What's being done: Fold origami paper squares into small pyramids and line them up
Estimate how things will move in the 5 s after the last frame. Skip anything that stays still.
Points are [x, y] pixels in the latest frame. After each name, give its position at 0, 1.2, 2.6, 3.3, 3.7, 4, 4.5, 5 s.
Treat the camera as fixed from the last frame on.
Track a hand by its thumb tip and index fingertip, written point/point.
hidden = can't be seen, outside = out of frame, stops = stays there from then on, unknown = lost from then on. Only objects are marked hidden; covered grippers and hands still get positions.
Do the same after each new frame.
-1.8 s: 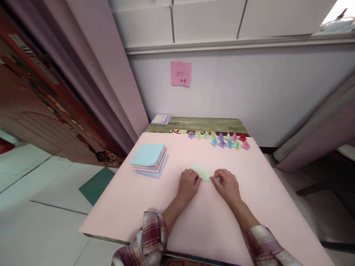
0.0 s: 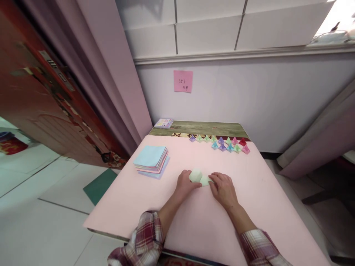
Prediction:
light green origami paper: [200, 178] [203, 181] [196, 178] [196, 179] [197, 178] [204, 174] [205, 172] [205, 177]
left hand: [201, 185]/[195, 180] [200, 189]/[203, 189] [200, 192]/[201, 192] [201, 192]/[201, 193] [200, 191]/[202, 192] [198, 181]/[197, 175] [200, 172]/[200, 172] [201, 176]/[201, 172]
right hand: [212, 182]/[209, 177] [213, 186]/[208, 182] [200, 181]/[202, 176] [199, 182]/[200, 178] [199, 180]/[198, 174] [204, 173]/[205, 169] [214, 166]/[207, 167] [209, 172]/[205, 175]

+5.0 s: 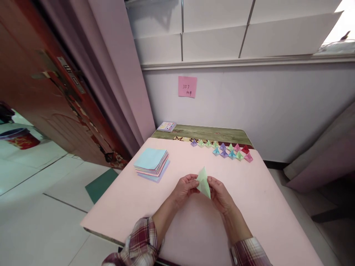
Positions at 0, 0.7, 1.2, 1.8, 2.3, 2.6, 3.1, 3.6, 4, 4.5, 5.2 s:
left hand: [199, 182]/[199, 178] [201, 178]/[196, 172] [201, 176]/[204, 182] [197, 182]/[199, 177] [199, 181]/[199, 176] [194, 178]/[198, 177] [196, 179]/[193, 177] [193, 183]/[197, 177] [193, 186]/[198, 185] [197, 189]/[198, 185] [199, 183]/[197, 185]
right hand: [208, 178]/[204, 181] [204, 180]/[204, 183] [206, 180]/[206, 183] [210, 182]/[207, 182] [209, 183]/[203, 178] [209, 183]/[203, 178] [211, 178]/[207, 172] [204, 183]/[204, 184] [206, 191]/[203, 186] [206, 185]/[205, 186] [208, 181]/[206, 181]

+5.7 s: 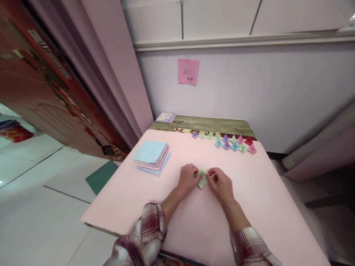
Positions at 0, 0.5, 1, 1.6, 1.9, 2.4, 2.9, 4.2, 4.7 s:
light green origami paper: [202, 180] [201, 179] [202, 180] [202, 182] [204, 178] [207, 174] [199, 172] [206, 173] [203, 174]
left hand: [200, 176]/[198, 177] [196, 175]/[199, 172] [198, 177]/[199, 177] [199, 177]/[203, 179] [201, 182]/[204, 184] [203, 180]/[207, 180] [202, 172]/[199, 167] [206, 181]/[202, 175] [203, 176]/[199, 172]
right hand: [209, 176]/[208, 174] [207, 177]/[203, 173] [208, 177]/[208, 174] [208, 177]/[209, 180] [207, 177]/[207, 179] [209, 170]/[208, 176] [210, 171]/[209, 169] [210, 177]/[211, 174] [208, 175]/[210, 167]

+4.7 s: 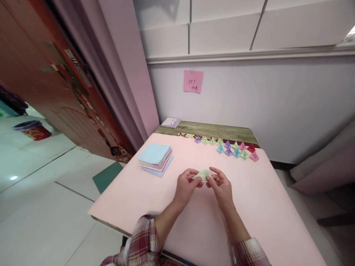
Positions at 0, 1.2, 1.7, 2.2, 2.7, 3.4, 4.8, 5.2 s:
light green origami paper: [203, 176] [204, 183] [201, 180] [205, 179] [205, 178] [211, 182] [204, 176] [203, 178]
left hand: [203, 178]/[199, 174] [206, 181]/[201, 186] [203, 178]/[198, 184] [203, 178]/[200, 180] [205, 180]/[201, 180] [212, 182]/[208, 183] [206, 178]/[205, 179] [201, 177]/[202, 180]
right hand: [208, 177]/[210, 170] [208, 177]/[210, 185] [210, 175]/[206, 177] [209, 176]/[209, 180] [210, 176]/[209, 179] [210, 176]/[210, 182] [209, 177]/[210, 178] [211, 175]/[204, 177]

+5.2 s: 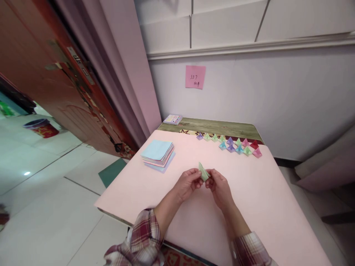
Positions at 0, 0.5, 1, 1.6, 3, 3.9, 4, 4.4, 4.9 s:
left hand: [202, 172]/[203, 175] [203, 175]/[201, 180] [202, 175]/[200, 180] [202, 173]/[202, 176] [203, 173]/[201, 177] [205, 176]/[201, 172] [206, 178]/[202, 178] [203, 178]/[199, 180] [200, 171]/[196, 166]
right hand: [212, 170]/[205, 172] [207, 175]/[209, 183] [209, 174]/[209, 179] [210, 177]/[208, 181] [209, 174]/[212, 170] [205, 175]/[207, 169] [205, 175]/[206, 170] [205, 176]/[205, 179] [205, 178]/[204, 170]

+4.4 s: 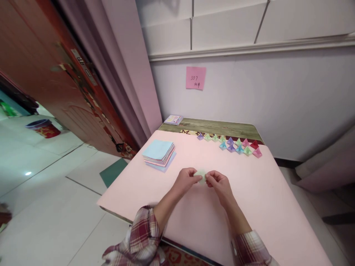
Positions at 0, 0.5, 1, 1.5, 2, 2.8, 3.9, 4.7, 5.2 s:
light green origami paper: [201, 175] [201, 176] [200, 178] [200, 179] [204, 179] [202, 183] [203, 177] stops
left hand: [204, 177]/[200, 179] [201, 170]/[197, 165] [201, 172]/[197, 166] [202, 172]/[197, 172] [206, 176]/[202, 176] [205, 175]/[201, 177] [203, 173]/[199, 175] [208, 176]/[203, 182] [205, 176]/[201, 179]
right hand: [206, 175]/[206, 179] [206, 177]/[205, 169] [205, 180]/[204, 176] [205, 181]/[205, 178] [208, 174]/[208, 178] [205, 176]/[205, 180] [207, 174]/[207, 176] [205, 176]/[204, 177] [209, 172]/[207, 174]

